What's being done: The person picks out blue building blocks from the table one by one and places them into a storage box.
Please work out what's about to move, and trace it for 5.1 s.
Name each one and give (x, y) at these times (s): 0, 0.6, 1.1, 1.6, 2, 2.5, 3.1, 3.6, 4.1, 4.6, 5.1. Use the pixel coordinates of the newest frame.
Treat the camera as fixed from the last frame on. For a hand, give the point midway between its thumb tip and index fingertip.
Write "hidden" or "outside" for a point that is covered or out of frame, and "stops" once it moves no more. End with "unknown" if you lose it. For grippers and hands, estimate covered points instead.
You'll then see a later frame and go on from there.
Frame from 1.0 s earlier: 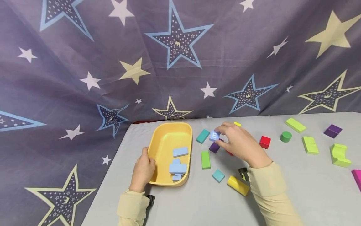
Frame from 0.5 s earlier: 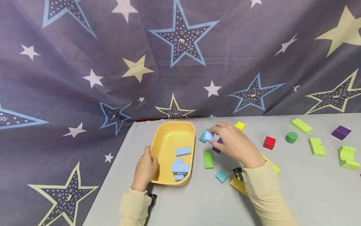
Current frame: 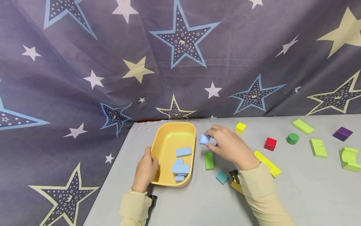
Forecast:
light blue cube with white letter E: (205, 140) (200, 141) (196, 144) (192, 148) (190, 150) (188, 152) (186, 154) (184, 157) (182, 159) stops
right hand: (201, 140) (196, 142) (193, 144) (188, 148) (186, 150) (184, 153) (182, 155) (181, 157) stops

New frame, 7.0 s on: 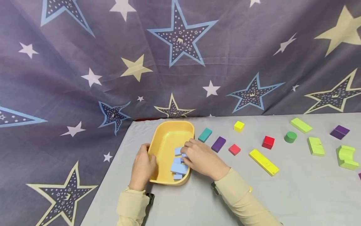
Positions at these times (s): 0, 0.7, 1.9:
left hand: (147, 148) (150, 145) (175, 144)
right hand: (179, 156) (181, 153) (208, 151)

